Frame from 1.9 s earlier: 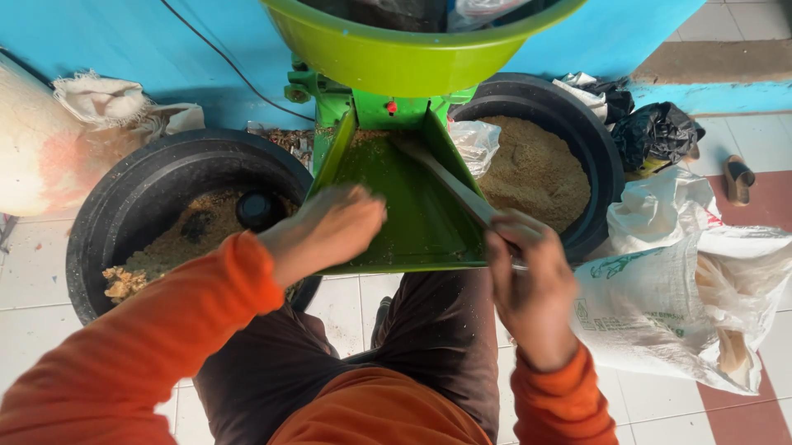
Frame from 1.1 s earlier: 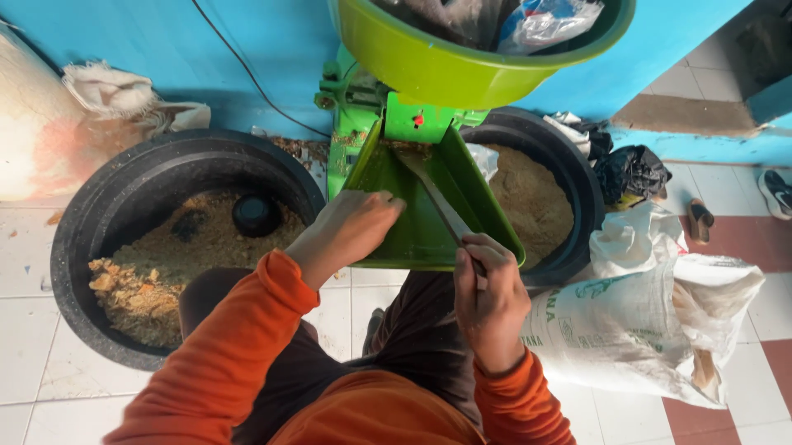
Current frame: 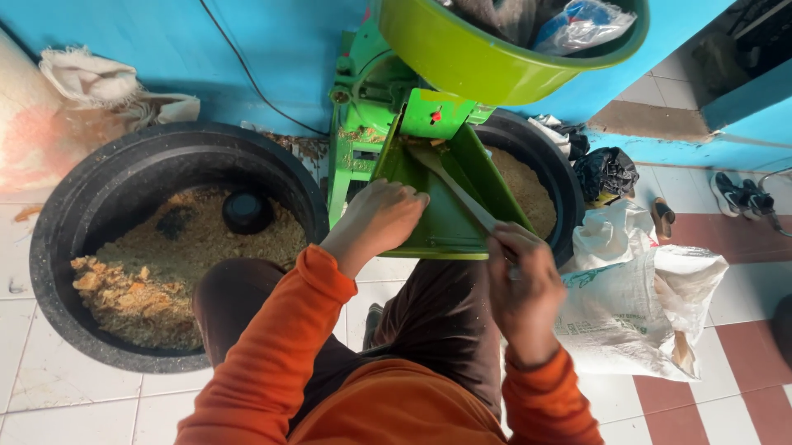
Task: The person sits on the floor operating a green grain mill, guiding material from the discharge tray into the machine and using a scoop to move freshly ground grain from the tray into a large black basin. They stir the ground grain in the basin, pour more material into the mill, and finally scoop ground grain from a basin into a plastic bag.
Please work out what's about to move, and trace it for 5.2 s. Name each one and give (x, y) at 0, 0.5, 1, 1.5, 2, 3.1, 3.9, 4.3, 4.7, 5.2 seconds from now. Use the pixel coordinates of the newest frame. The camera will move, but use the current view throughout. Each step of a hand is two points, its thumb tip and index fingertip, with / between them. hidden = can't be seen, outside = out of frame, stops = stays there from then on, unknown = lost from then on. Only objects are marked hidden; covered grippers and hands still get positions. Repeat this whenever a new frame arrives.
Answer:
wooden spatula: (464, 197) (459, 197) (487, 201) (450, 185) (472, 185) (467, 183) (456, 183) (450, 187) (458, 181) (459, 180)
left hand: (410, 206)/(410, 210) (410, 211)/(408, 216) (403, 215)/(398, 225) (406, 215)/(401, 224) (406, 212)/(402, 221) (408, 204)/(411, 209) (416, 203)/(413, 208) (418, 203)/(417, 208) (423, 205)/(419, 212) (423, 205)/(418, 214)
right hand: (492, 239)/(503, 234) (489, 236)/(500, 231) (521, 242)/(532, 240) (469, 227)/(477, 219) (496, 224)/(501, 218) (486, 221)/(493, 211) (480, 223)/(483, 215) (471, 227)/(472, 217) (477, 216)/(475, 198) (482, 216)/(481, 196)

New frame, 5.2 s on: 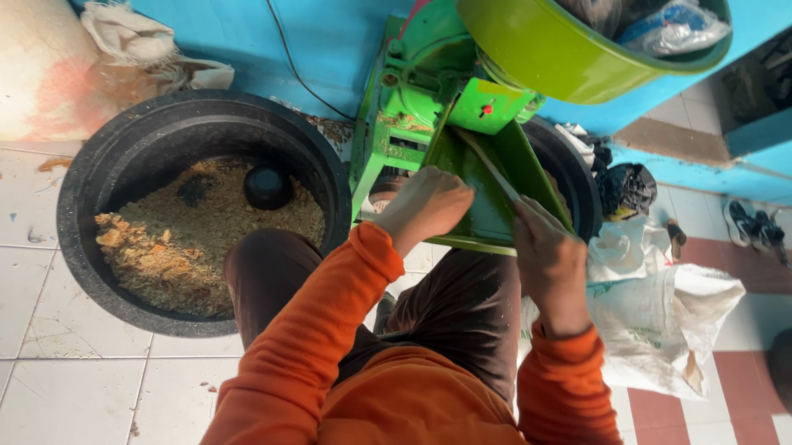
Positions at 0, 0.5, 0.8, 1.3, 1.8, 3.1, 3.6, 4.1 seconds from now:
left hand: (452, 198)/(447, 206) (445, 199)/(444, 204) (443, 197)/(442, 201) (449, 191)/(443, 192) (420, 160)/(429, 140) (440, 196)/(432, 180) (439, 181)/(448, 170) (446, 203)/(443, 197)
right hand: (517, 214)/(517, 195) (532, 217)/(530, 199) (532, 231)/(530, 211) (542, 231)/(543, 211) (514, 207)/(517, 195) (557, 214)/(559, 205) (546, 210)/(549, 200) (541, 218)/(551, 210)

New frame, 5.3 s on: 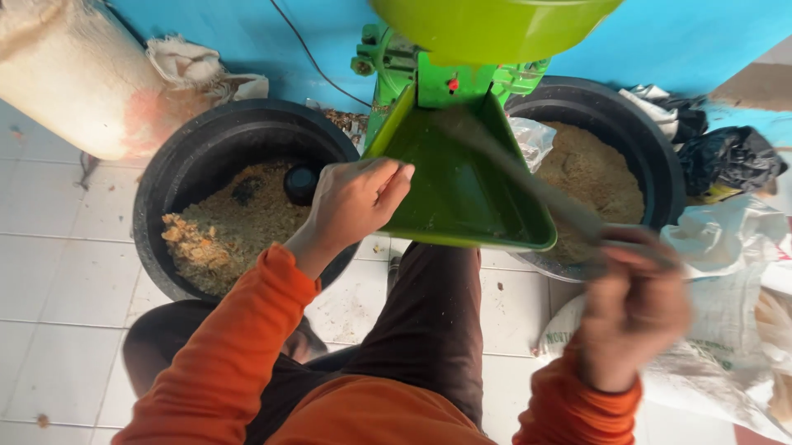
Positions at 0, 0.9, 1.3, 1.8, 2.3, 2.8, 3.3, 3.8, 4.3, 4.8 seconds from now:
wooden spatula: (544, 192) (555, 101) hidden hidden hidden hidden hidden hidden hidden hidden
small black bowl with red inside: (302, 184) (302, 184) (302, 184) (302, 184) (250, 191) (245, 189) (245, 189) (245, 189) (245, 189) (311, 201)
left hand: (410, 169)/(389, 186) (196, 218)/(208, 215) (199, 229)/(194, 232) (254, 234)/(248, 238) (264, 228)/(261, 233) (247, 223)/(248, 227) (267, 221)/(268, 225) (267, 220)/(265, 224) (288, 234)/(281, 233) (292, 235)/(286, 237)
right hand: (602, 250)/(606, 245) (597, 220)/(591, 217) (378, 230)/(382, 230) (338, 177)/(352, 182) (276, 188)/(278, 181) (226, 242)/(234, 223) (296, 233)/(299, 222) (292, 266)/(287, 253) (264, 214)/(273, 208) (299, 203)/(311, 194)

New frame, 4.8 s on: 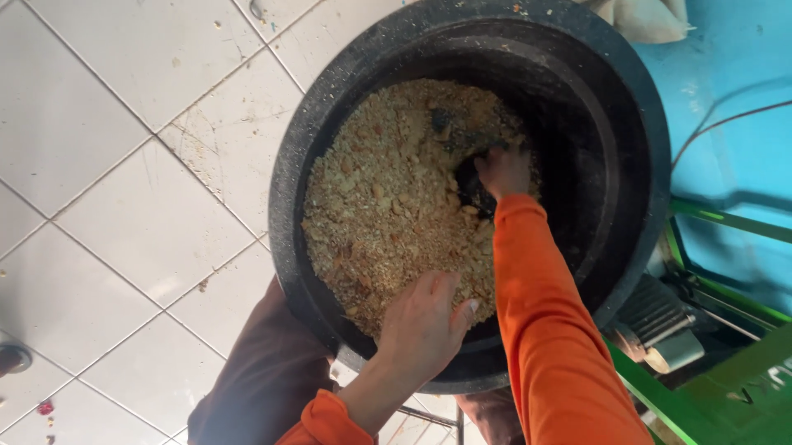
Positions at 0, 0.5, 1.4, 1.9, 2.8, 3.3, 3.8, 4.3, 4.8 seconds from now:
small black bowl with red inside: (485, 183) (498, 185) (515, 212) (418, 105) (432, 173) (408, 121) (523, 135) (478, 227) (491, 256)
left hand: (471, 307)/(454, 277) (474, 304)/(457, 275) (487, 296)/(471, 265) (472, 281)/(455, 254) (467, 276)/(450, 246) (467, 273)/(448, 245) (476, 286)/(460, 257) (474, 306)/(458, 272) (469, 299)/(455, 263)
right hand: (466, 152)/(483, 147) (477, 167)/(488, 156) (516, 228)/(560, 221) (427, 124)/(423, 70) (433, 196)/(434, 142) (393, 132)/(401, 91) (504, 169)/(520, 116) (468, 234)/(505, 191) (468, 264)/(505, 235)

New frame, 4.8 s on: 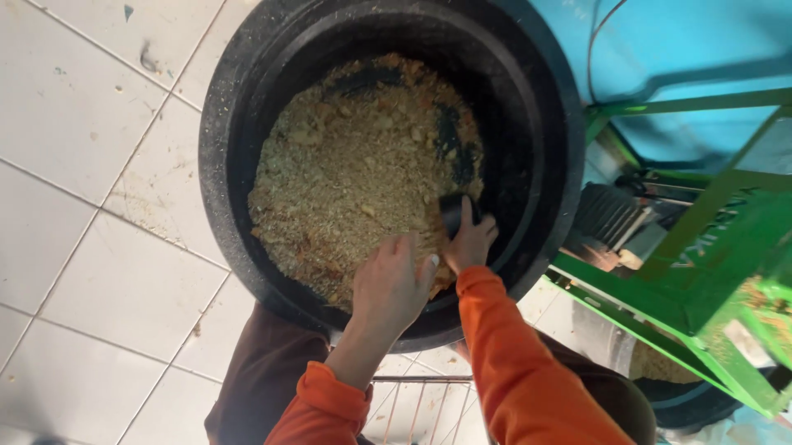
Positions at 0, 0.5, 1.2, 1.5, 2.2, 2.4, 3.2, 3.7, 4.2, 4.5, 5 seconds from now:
small black bowl with red inside: (457, 218) (421, 79) (432, 210) (425, 221) (439, 219) (455, 232) (534, 241) (513, 245) (494, 328) outside outside
left hand: (431, 262)/(411, 234) (433, 268)/(412, 245) (389, 226)/(366, 201) (384, 215)/(361, 190) (484, 243)/(469, 171) (513, 225)/(496, 144) (574, 235)/(532, 157) (558, 283)/(506, 191) (400, 396)/(418, 224) outside/(564, 388) outside
right hand: (442, 233)/(466, 194) (427, 116)/(419, 53) (440, 217)/(435, 182) (442, 206)/(445, 184) (503, 216)/(472, 183) (534, 229)/(485, 194) (626, 247)/(552, 196) (603, 257)/(537, 200) (624, 344)/(527, 286) outside outside

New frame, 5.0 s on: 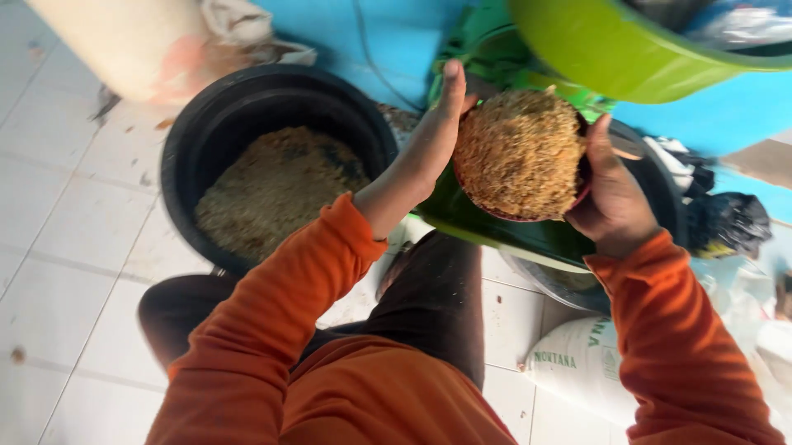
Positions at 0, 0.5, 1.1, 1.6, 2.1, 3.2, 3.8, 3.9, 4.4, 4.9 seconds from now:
small black bowl with red inside: (522, 156) (527, 170) (539, 159) (576, 156) (581, 153) (284, 151) (350, 210) (355, 216) (359, 214) (327, 210)
left hand: (445, 76)/(456, 79) (482, 93)/(519, 111) (472, 101)/(510, 119) (492, 130)/(500, 110) (469, 112)/(469, 86) (305, 210)/(296, 215) (311, 214)/(301, 215) (309, 210)/(298, 211) (300, 194)/(293, 198) (313, 184)/(305, 163)
right hand: (605, 113)/(542, 105) (562, 151)/(581, 119) (509, 215)/(544, 155) (539, 226)/(597, 173) (553, 219)/(637, 156) (287, 173)/(255, 161) (363, 219)/(339, 200) (366, 229)/(348, 204) (364, 198)/(364, 188) (361, 182)/(343, 190)

